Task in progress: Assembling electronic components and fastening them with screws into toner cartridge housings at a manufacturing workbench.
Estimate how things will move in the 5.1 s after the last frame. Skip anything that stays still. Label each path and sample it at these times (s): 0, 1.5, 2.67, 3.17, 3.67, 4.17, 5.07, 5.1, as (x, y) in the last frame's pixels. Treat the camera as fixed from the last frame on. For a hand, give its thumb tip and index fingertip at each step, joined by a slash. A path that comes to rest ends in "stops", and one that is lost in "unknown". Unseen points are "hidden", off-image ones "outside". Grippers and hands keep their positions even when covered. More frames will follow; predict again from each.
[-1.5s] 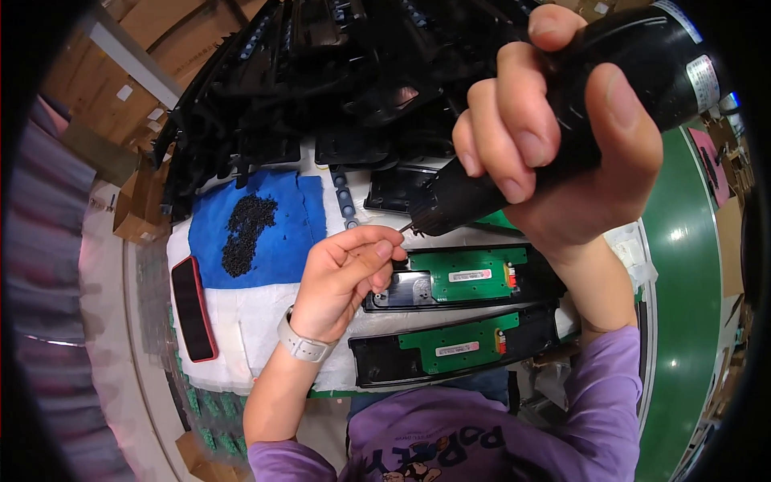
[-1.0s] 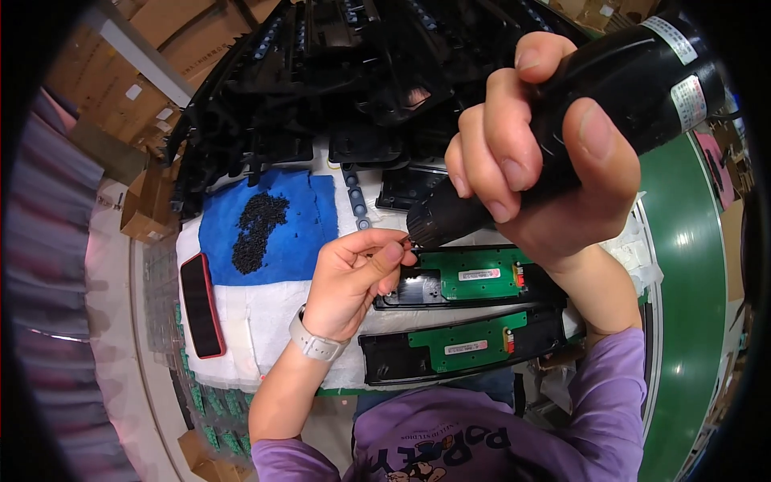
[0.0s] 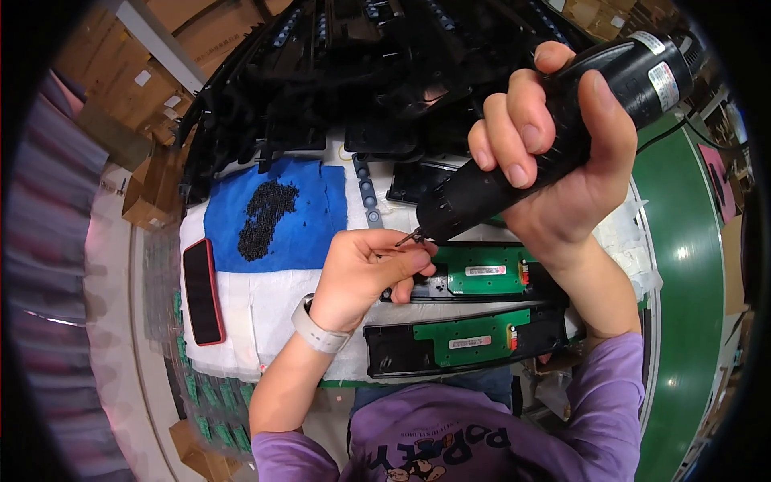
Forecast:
black electric screwdriver: (561, 130) (478, 121) (596, 129) (591, 136) (563, 131) (584, 138) (570, 148) (588, 155)
left hand: (413, 243)/(425, 242) (378, 212)/(391, 216) (403, 234)/(409, 236) (400, 231)/(406, 230) (403, 238)/(405, 230) (386, 223)/(402, 212) (400, 226)/(396, 215) (399, 226)/(396, 217)
right hand: (606, 74)/(537, 38) (411, 196)/(412, 153) (636, 88)/(601, 96) (626, 99)/(591, 105) (573, 68)/(529, 58) (541, 155)/(518, 148) (483, 201)/(488, 166) (516, 197)/(505, 160)

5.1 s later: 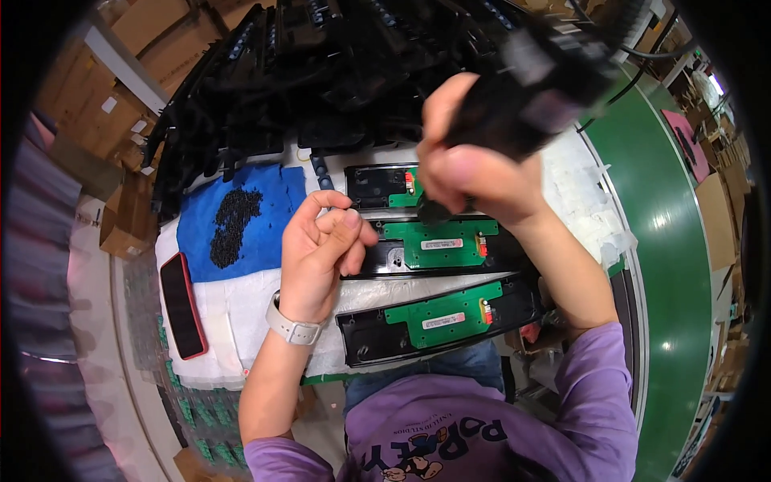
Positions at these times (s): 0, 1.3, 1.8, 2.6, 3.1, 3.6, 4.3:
black electric screwdriver: (516, 106) (512, 113) (459, 110) (575, 110) (564, 115) (619, 121) (594, 128)
left hand: (355, 211)/(352, 204) (346, 215)/(348, 201) (355, 209)/(368, 198) (364, 230)/(365, 226) (365, 239)/(365, 240) (401, 219)/(395, 185) (399, 221)/(405, 207)
right hand: (447, 155)/(437, 126) (459, 140)/(441, 122) (405, 177)/(419, 175) (558, 101)/(524, 108) (550, 108)/(517, 114) (590, 128)/(557, 100) (531, 147)/(541, 133)

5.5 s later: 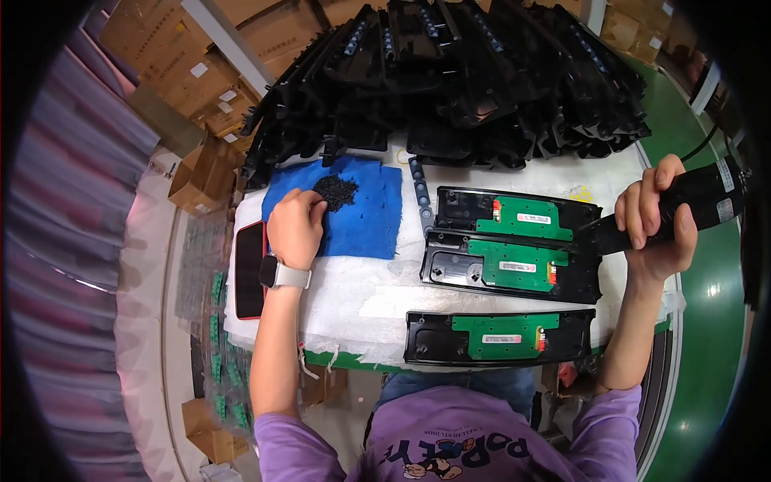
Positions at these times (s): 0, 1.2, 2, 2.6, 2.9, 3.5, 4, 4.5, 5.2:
black electric screwdriver: (672, 211) (674, 244) (653, 236) (636, 178) (639, 185) (646, 243) (644, 244) (640, 226) (642, 183)
left hand: (324, 205)/(318, 203) (479, 232)/(491, 244) (487, 245)/(496, 255) (469, 236)/(473, 236) (472, 238)/(476, 238) (497, 269)/(500, 265) (499, 277)/(502, 273) (498, 286)/(499, 285) (468, 238)/(472, 238)
right hand: (689, 214)/(661, 177) (725, 272)/(699, 179) (696, 253)/(663, 177) (597, 185)/(590, 169) (598, 188)/(590, 163) (687, 256)/(654, 189) (679, 262)/(648, 192) (675, 208)/(635, 163) (601, 183)/(589, 161)

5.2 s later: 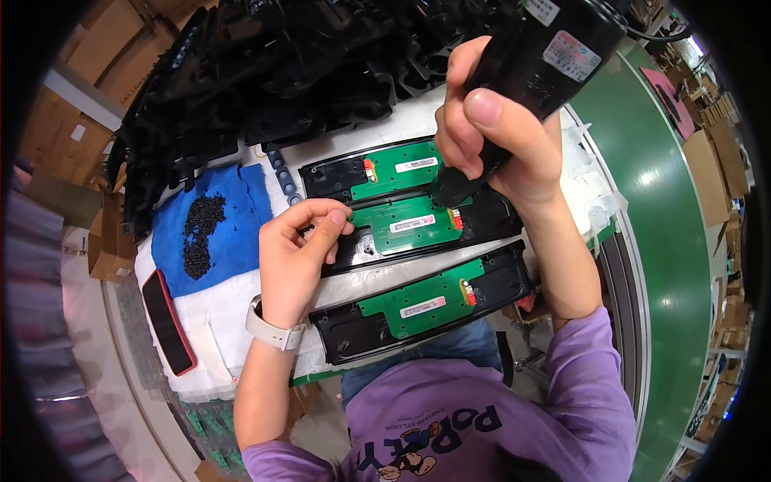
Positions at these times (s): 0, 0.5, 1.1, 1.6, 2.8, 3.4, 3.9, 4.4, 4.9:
black electric screwdriver: (530, 78) (488, 81) (514, 94) (539, 107) (556, 115) (558, 141) (537, 127) (457, 108) (447, 118)
left hand: (343, 213)/(350, 211) (344, 216)/(350, 210) (382, 241)/(388, 227) (350, 215)/(364, 207) (334, 208)/(338, 199) (376, 231)/(372, 238) (363, 224)/(371, 241) (301, 195)/(318, 192) (330, 201)/(340, 205)
right hand: (468, 94)/(448, 75) (411, 134)/(427, 128) unknown

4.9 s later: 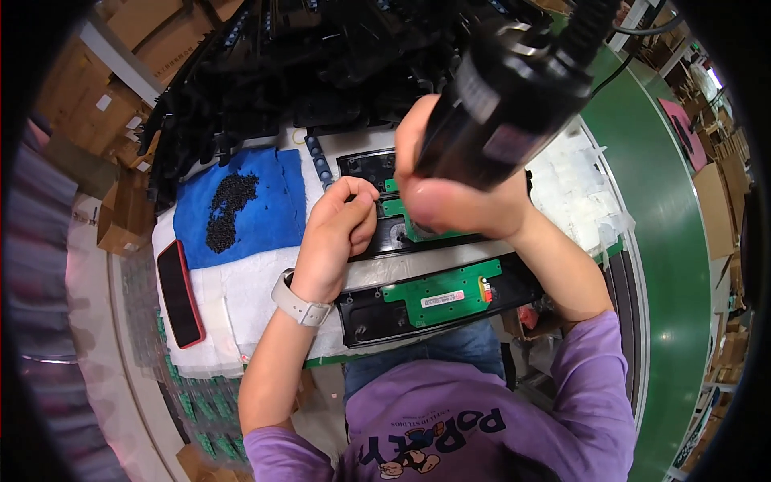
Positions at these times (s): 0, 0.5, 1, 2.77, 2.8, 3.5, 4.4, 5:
black electric screwdriver: (492, 120) (575, 134) (577, 144) (620, 114) (619, 127) (591, 144) (571, 113) (557, 120)
left hand: (367, 190)/(375, 194) (403, 223)/(398, 224) (413, 230)/(412, 229) (368, 194)/(375, 208) (372, 193)/(379, 207) (413, 223)/(404, 224) (340, 188)/(352, 178) (356, 191)/(368, 198)
right hand: (408, 190)/(415, 159) (636, 116)/(580, 71) (629, 133)/(573, 88) (596, 114)/(556, 84) (631, 118)/(577, 72) (615, 117)/(585, 87) (530, 115)/(516, 114) (493, 156)/(498, 153)

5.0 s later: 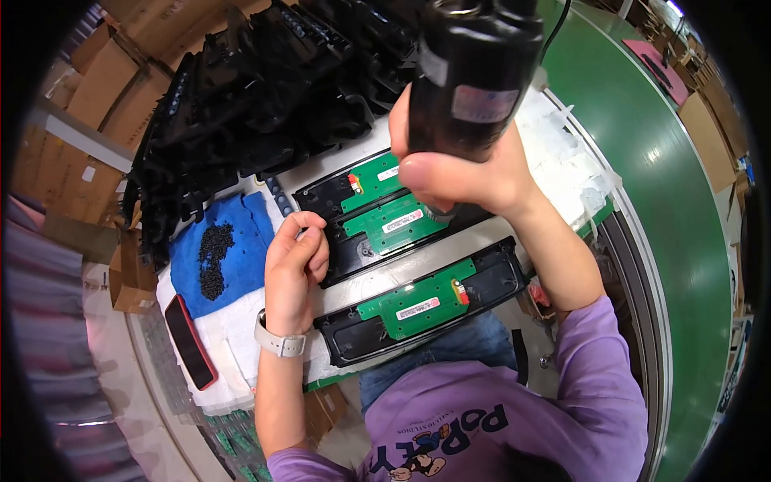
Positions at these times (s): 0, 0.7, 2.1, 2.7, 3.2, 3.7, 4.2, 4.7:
black electric screwdriver: (464, 102) (496, 116) (316, 109) (285, 125) (305, 123) (425, 136) (432, 145) (358, 232)
left hand: (313, 222)/(325, 226) (364, 258)/(364, 241) (262, 227)/(265, 215) (281, 222)/(301, 223) (316, 221)/(324, 229) (351, 249)/(343, 247) (350, 251)/(354, 250) (308, 233)/(306, 213)
right hand: (394, 168)/(409, 160) (549, 78)/(451, 52) (273, 157)/(278, 136) (250, 180)/(272, 180) (265, 201)/(267, 168) (519, 39)/(392, 30) (500, 44)/(394, 42) (348, 297)/(335, 221)

